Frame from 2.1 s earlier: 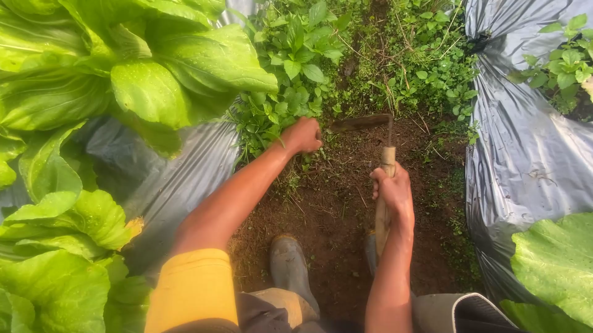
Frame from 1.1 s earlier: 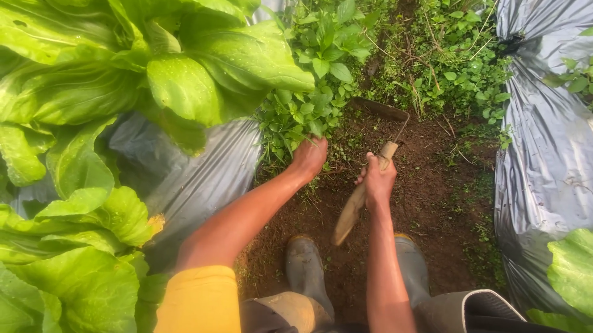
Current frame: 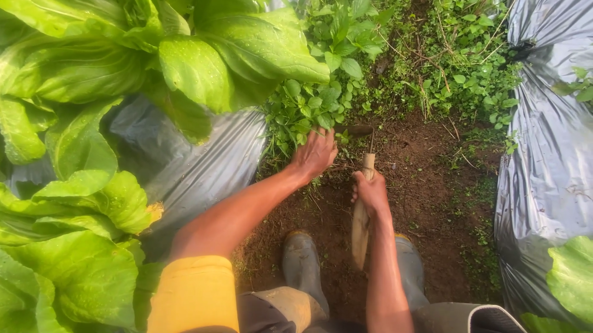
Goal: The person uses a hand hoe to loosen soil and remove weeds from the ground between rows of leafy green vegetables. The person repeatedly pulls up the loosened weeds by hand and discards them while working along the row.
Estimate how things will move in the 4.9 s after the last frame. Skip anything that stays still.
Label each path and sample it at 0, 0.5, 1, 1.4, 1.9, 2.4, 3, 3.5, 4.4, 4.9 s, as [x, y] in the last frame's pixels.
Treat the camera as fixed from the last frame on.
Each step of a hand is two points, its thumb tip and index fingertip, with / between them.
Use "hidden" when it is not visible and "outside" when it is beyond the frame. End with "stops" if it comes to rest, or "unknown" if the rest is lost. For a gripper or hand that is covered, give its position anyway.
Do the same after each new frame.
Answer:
hand hoe with wooden handle: [368, 170] [383, 170] [371, 182] [380, 184] [351, 191] [369, 185] [361, 194] [355, 193] [375, 187] [387, 182]
left hand: [333, 149]/[331, 135] [325, 156]/[330, 151] [313, 163]/[316, 161] [311, 167]/[315, 163] [339, 153]/[344, 147] [344, 181]/[355, 144] [305, 189]/[304, 190] [326, 179]/[335, 163] [328, 176]/[326, 178] [317, 172]/[321, 173]
right hand: [356, 174]/[355, 178] [370, 170]/[371, 173] [358, 182]/[357, 183] [369, 180]/[369, 180] [339, 191]/[343, 189] [358, 188]/[357, 189] [350, 199]/[350, 200] [344, 198]/[345, 202] [362, 188]/[362, 191] [374, 186]/[374, 188]

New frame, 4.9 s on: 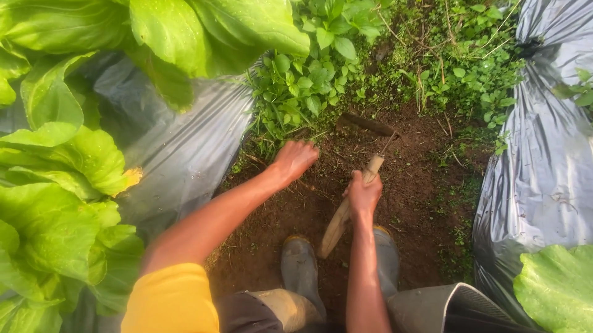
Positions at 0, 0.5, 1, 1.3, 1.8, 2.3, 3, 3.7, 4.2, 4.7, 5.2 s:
hand hoe with wooden handle: [372, 172] [377, 165] [367, 162] [362, 172] [374, 170] [384, 170] [373, 175] [362, 158] [365, 163] [360, 158] [353, 159]
left hand: [303, 156]/[307, 157] [304, 149]/[313, 145] [305, 157]/[312, 157] [303, 144]/[311, 154] [302, 151]/[308, 157] [307, 153]/[305, 159] [302, 155]/[305, 154] [297, 158]/[306, 154] [284, 160]/[288, 141] [294, 165]/[300, 158] [295, 157]/[299, 155]
right hand: [358, 175]/[357, 177] [360, 161]/[360, 165] [352, 162]/[351, 166] [348, 177]/[350, 179] [361, 176]/[359, 177] [369, 171]/[368, 174] [359, 180]/[362, 180] [349, 153]/[348, 160] [351, 160]/[350, 167] [342, 157]/[342, 164] [337, 161]/[338, 165]

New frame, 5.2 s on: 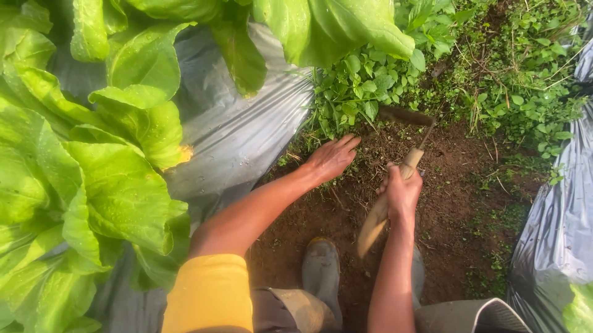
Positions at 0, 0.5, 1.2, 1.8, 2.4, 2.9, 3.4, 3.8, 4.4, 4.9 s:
hand hoe with wooden handle: [408, 166] [403, 164] [374, 174] [382, 177] [395, 181] [389, 180] [389, 187] [388, 190] [384, 186] [397, 174]
clump of small weeds and grass: hidden hidden hidden hidden hidden [352, 175] [346, 183] [344, 189] [340, 183] [344, 187]
left hand: [344, 156]/[346, 155] [339, 155]/[340, 150] [340, 157]/[343, 151] [345, 157]/[349, 134] [340, 167]/[346, 156] [342, 178]/[347, 172] [329, 182]/[341, 173] [325, 217]/[345, 170] [315, 185]/[334, 173] [318, 185]/[339, 175]
right hand: [390, 166]/[390, 171] [384, 161]/[383, 162] [361, 178]/[360, 181] [370, 181]/[370, 186] [383, 185]/[384, 188] [376, 185]/[377, 188] [377, 196]/[379, 198] [374, 199]/[377, 203] [372, 194]/[374, 192] [384, 183]/[385, 180]

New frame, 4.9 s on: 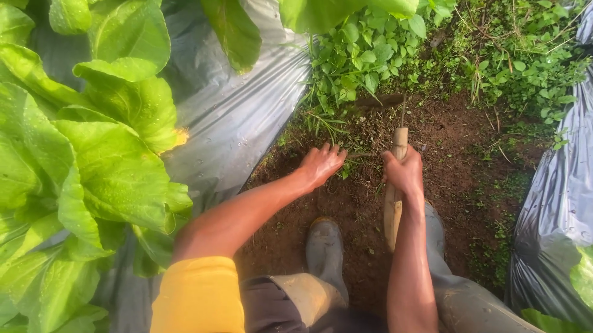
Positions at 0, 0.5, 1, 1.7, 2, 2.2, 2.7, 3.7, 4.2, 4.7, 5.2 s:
hand hoe with wooden handle: [399, 148] [394, 140] [389, 150] [398, 145] [393, 166] [415, 162] [442, 166] [393, 172] [415, 162] [415, 143] [384, 137]
clump of small weeds and grass: [346, 165] [347, 159] [346, 157] [347, 155] [348, 151] [355, 150] [353, 149] [333, 162] stops
left hand: [319, 164]/[340, 152] [319, 160]/[339, 150] [318, 163]/[335, 153] [314, 159]/[336, 147] [314, 149]/[331, 136] [326, 148]/[339, 134] [342, 170]/[358, 163] [365, 137]/[368, 128] [341, 135]/[341, 134] [355, 137]/[363, 123] [326, 93]/[318, 92]
right hand: [387, 157]/[387, 155] [381, 151]/[382, 147] [379, 162]/[381, 159] [388, 153]/[389, 151] [386, 175]/[385, 179] [399, 163]/[400, 169] [425, 161]/[426, 168] [379, 181]/[380, 183] [399, 171]/[401, 173] [397, 140]/[401, 147] [365, 135]/[367, 138]

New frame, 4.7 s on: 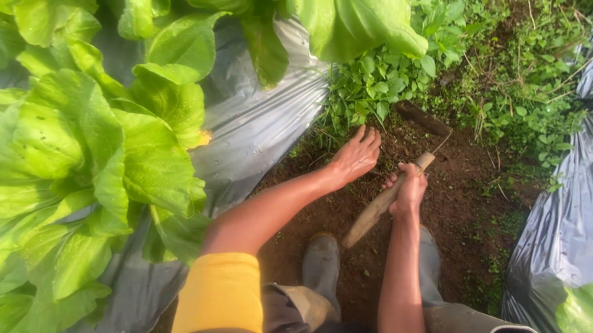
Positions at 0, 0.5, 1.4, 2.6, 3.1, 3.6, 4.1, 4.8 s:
hand hoe with wooden handle: [416, 167] [388, 159] [357, 166] [392, 163] [388, 160] [370, 154] [372, 165] [390, 165]
clump of small weeds and grass: [340, 170] [340, 170] [340, 170] [340, 170] [340, 170] [340, 170] [339, 157] [339, 170]
left hand: [361, 156]/[370, 144] [339, 114]/[332, 112] [325, 113]/[324, 112] [329, 139]/[331, 137] [326, 110]/[322, 105] [324, 122]/[324, 119] [333, 139]/[331, 139] [340, 141]/[355, 136]
right hand: [400, 164]/[403, 170] [371, 155]/[372, 158] [344, 164]/[343, 168] [377, 155]/[378, 163] [372, 154]/[373, 161] [355, 153]/[353, 158] [356, 168]/[357, 171] [375, 166]/[377, 170]

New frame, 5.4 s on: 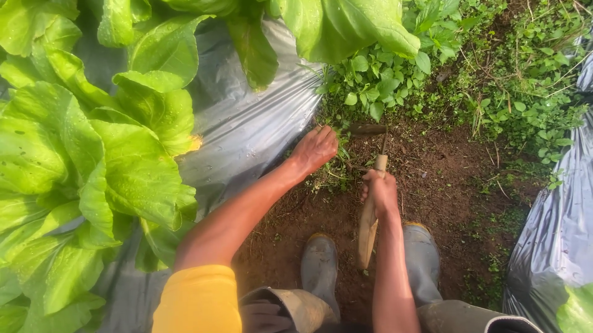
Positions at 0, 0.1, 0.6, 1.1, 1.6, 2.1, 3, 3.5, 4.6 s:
hand hoe with wooden handle: [380, 169] [390, 169] [387, 165] [383, 166] [374, 173] [367, 177] [393, 167] [381, 166] [389, 167]
left hand: [328, 143]/[327, 146] [328, 142]/[328, 146] [324, 146]/[323, 150] [321, 146]/[322, 150] [322, 150]/[323, 150] [324, 160]/[327, 160] [342, 147]/[337, 138] [334, 141]/[336, 137] [331, 151]/[332, 149]
right hand: [365, 176]/[367, 178] [375, 172]/[377, 175] [370, 166]/[372, 171] [366, 167]/[365, 172] [360, 174]/[360, 180] [354, 182]/[355, 187] [379, 164]/[378, 171] [368, 166]/[365, 172] [374, 167]/[371, 171]

